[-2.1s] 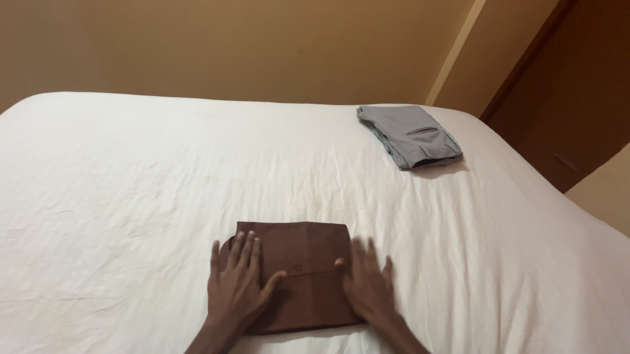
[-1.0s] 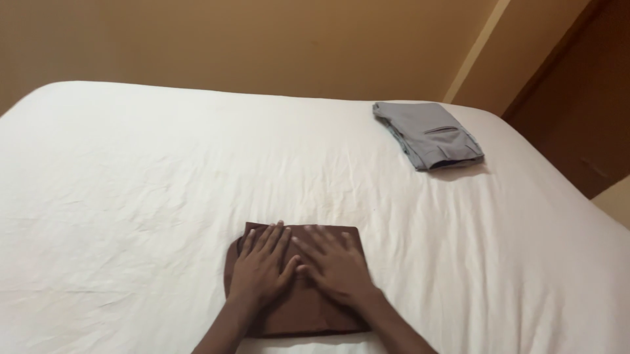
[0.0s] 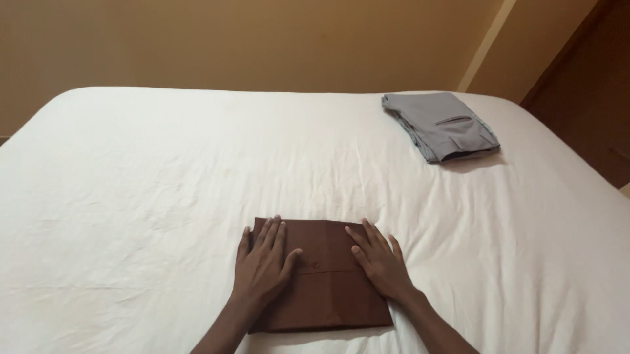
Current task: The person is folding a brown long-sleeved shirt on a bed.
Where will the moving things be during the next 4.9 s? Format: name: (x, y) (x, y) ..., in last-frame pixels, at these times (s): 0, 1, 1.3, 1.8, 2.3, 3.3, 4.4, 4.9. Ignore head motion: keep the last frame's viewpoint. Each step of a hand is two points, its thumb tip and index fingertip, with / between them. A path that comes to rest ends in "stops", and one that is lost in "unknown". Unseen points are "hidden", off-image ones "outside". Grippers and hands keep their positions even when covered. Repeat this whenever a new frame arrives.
left hand: (297, 249)/(280, 222) (295, 252)/(280, 223) (295, 252)/(280, 224) (295, 251)/(280, 223) (295, 251)/(280, 224) (300, 256)/(272, 222) (310, 288)/(302, 245) (315, 289)/(301, 248)
right hand: (355, 251)/(350, 228) (341, 250)/(337, 229) (342, 243)/(341, 225) (327, 249)/(327, 224) (306, 255)/(305, 232) (341, 249)/(342, 225) (302, 283)/(302, 248) (313, 289)/(308, 255)

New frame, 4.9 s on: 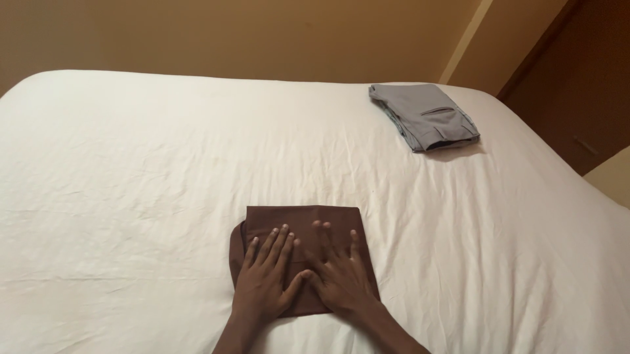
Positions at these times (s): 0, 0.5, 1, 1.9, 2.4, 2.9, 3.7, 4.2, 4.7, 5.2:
folded brown shirt: (304, 259) (304, 259) (304, 259) (313, 257) (315, 252) stops
left hand: (304, 272)/(290, 233) (302, 272)/(289, 231) (216, 264)/(242, 237) (231, 278)/(255, 245) (242, 265)/(256, 236) (255, 228)/(258, 243) (252, 228)/(248, 227) (264, 207)/(256, 220) (301, 223)/(291, 212) (317, 244)/(298, 213)
right hand: (302, 272)/(297, 240) (329, 263)/(335, 226) (382, 261)/(366, 243) (370, 264)/(356, 238) (372, 247)/(360, 226) (372, 230)/(371, 238) (368, 237)/(372, 247) (369, 236)/(372, 245) (363, 228)/(380, 211) (343, 231)/(349, 207)

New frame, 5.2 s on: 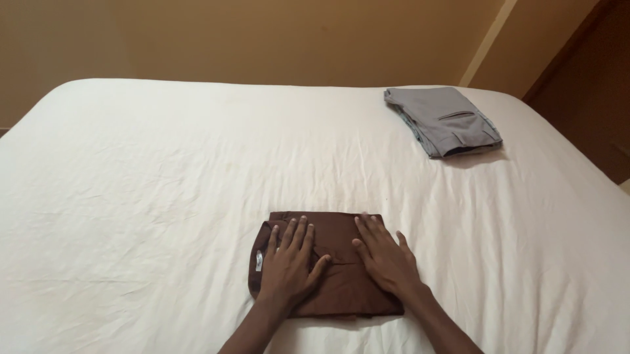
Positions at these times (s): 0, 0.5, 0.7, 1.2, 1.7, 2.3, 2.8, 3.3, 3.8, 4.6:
left hand: (326, 255)/(308, 223) (327, 256)/(309, 223) (327, 255)/(309, 223) (327, 257)/(309, 224) (327, 256)/(308, 222) (326, 255)/(308, 223) (327, 256)/(307, 223) (327, 256)/(306, 221) (296, 221)/(273, 206) (310, 237)/(289, 208)
right hand: (354, 242)/(361, 217) (350, 240)/(357, 218) (351, 240)/(358, 218) (349, 242)/(345, 221) (350, 241)/(347, 221) (348, 243)/(347, 220) (339, 253)/(340, 227) (342, 241)/(356, 208) (363, 229)/(376, 208) (371, 235)/(381, 212)

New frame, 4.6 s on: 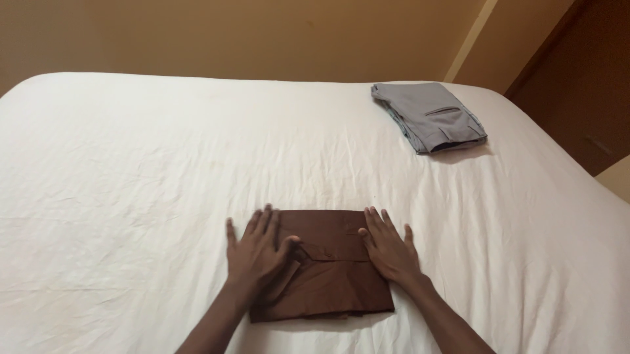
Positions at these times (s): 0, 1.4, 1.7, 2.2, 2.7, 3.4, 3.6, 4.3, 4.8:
left hand: (298, 238)/(276, 208) (314, 271)/(294, 229) (321, 267)/(295, 231) (288, 233)/(270, 210) (273, 221)/(244, 206) (304, 235)/(287, 210) stops
right hand: (359, 233)/(369, 210) (346, 274)/(358, 233) (353, 256)/(369, 224) (342, 230)/(354, 208) (377, 233)/(386, 213) (360, 229)/(369, 206) (329, 228)/(344, 206) (334, 239)/(345, 212) (370, 238)/(385, 214)

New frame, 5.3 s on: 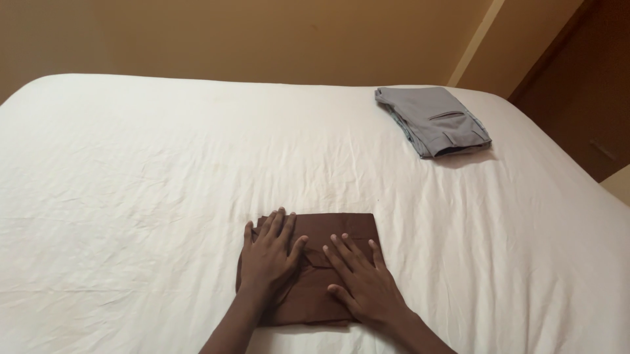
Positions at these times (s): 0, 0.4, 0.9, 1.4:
right hand: (329, 286)/(327, 247) (329, 286)/(328, 249) (330, 286)/(329, 248) (318, 239)/(338, 210)

